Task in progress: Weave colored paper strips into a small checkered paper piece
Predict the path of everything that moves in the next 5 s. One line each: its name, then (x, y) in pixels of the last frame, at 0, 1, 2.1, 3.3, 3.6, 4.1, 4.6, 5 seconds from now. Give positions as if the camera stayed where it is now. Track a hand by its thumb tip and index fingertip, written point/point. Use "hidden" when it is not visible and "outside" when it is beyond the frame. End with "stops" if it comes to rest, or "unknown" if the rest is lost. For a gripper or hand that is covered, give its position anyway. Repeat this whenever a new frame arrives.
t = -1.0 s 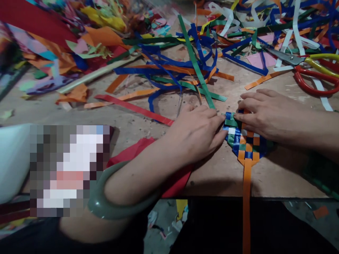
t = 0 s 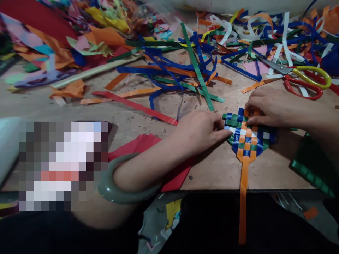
checkered woven strip piece with orange tail: (247, 134) (247, 110) (245, 139) (239, 122) (241, 125) (244, 130) (242, 136) (243, 136)
left hand: (226, 130)/(218, 135) (223, 106)/(216, 113) (250, 100)/(231, 128) (241, 87)/(220, 111) (244, 87)/(222, 112) (245, 95)/(227, 117) (239, 118)/(228, 117) (236, 116)/(227, 120)
right hand: (243, 121)/(247, 114) (247, 90)/(241, 74) (239, 125)/(242, 124) (239, 106)/(238, 92) (238, 109)/(244, 113) (239, 116)/(239, 112) (238, 118)/(231, 120) (238, 119)/(237, 123)

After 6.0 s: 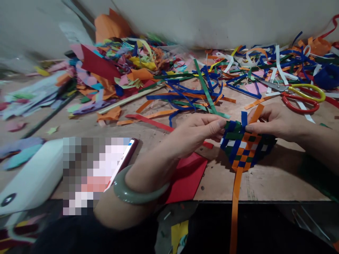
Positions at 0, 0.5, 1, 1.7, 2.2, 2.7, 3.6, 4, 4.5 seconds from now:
left hand: (236, 122)/(228, 135) (235, 120)/(231, 132) (232, 120)/(228, 133) (234, 123)/(232, 129) (232, 122)/(228, 133) (233, 119)/(224, 137) (243, 129)/(238, 135) (235, 116)/(229, 126) (231, 118)/(227, 128)
right hand: (242, 130)/(243, 134) (241, 130)/(245, 132) (243, 130)/(247, 133) (240, 129)/(250, 130) (241, 129)/(247, 132) (241, 130)/(250, 131) (242, 130)/(249, 134) (242, 126)/(252, 130) (244, 127)/(252, 132)

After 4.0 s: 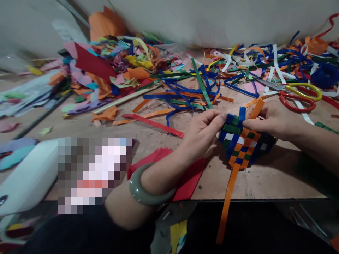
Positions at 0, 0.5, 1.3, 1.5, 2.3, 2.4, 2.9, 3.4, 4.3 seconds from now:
checkered woven strip piece with orange tail: (245, 141) (245, 144) (242, 131) (237, 125) (243, 125) (243, 126) (252, 130) (251, 132) (250, 132)
left hand: (232, 115)/(227, 125) (229, 117)/(225, 127) (234, 118)/(221, 127) (233, 112)/(219, 122) (230, 136)/(230, 135) (230, 137)/(230, 135) (230, 131)/(231, 133) (234, 137)/(235, 132) (238, 139)/(231, 131)
right hand: (239, 125)/(249, 128) (241, 126)/(249, 131) (245, 94)/(242, 105) (246, 100)/(242, 96) (252, 113)/(247, 101) (252, 113)/(247, 101) (257, 111)/(251, 104) (244, 125)/(240, 123) (242, 128)/(242, 126)

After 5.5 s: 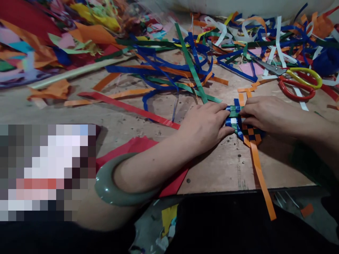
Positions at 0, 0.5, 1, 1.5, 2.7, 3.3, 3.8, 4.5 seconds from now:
checkered woven strip piece with orange tail: (246, 122) (246, 122) (246, 122) (246, 121) (247, 117) (243, 116) (248, 125) (248, 127)
left hand: (233, 128)/(226, 116) (233, 128)/(228, 118) (232, 128)/(226, 119) (233, 127)/(229, 117) (230, 126)/(229, 112) (226, 108)/(224, 106) (255, 165)/(250, 155) (255, 168)/(253, 154)
right hand: (242, 118)/(240, 119) (241, 117)/(239, 116) (241, 117)/(239, 117) (241, 118)/(240, 116) (259, 98)/(255, 98) (267, 110)/(261, 107) (261, 108)/(255, 111) (255, 100)/(249, 105)

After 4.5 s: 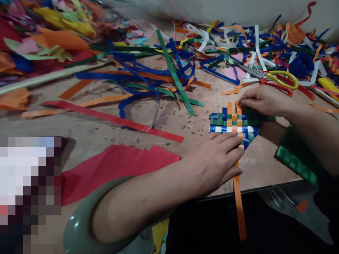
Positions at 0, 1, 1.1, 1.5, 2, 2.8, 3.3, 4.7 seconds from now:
left hand: (242, 169)/(241, 155) (242, 170)/(241, 155) (242, 170)/(241, 155) (243, 167)/(240, 154) (242, 170)/(241, 138) (242, 170)/(240, 139) stops
right hand: (240, 101)/(235, 107) (236, 111)/(233, 113) (236, 112)/(233, 115) (242, 117)/(231, 121) (243, 125)/(232, 123) (246, 120)/(232, 120) (249, 114)/(237, 115) (247, 121)/(236, 121)

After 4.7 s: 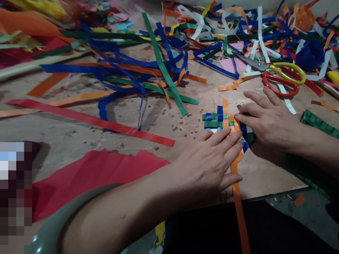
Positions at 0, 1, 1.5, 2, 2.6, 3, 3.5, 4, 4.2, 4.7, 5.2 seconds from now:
left hand: (242, 175)/(241, 142) (241, 166)/(238, 140) (243, 170)/(238, 141) (243, 172)/(240, 140) stops
right hand: (247, 120)/(235, 120) (242, 111)/(231, 111) (246, 116)/(235, 116) (263, 93)/(245, 97) (271, 83)/(258, 86) (253, 110)/(246, 114) (251, 111)/(245, 115) (255, 110)/(245, 108) (256, 119)/(245, 115) (252, 121)/(244, 119) (252, 121)/(242, 118)

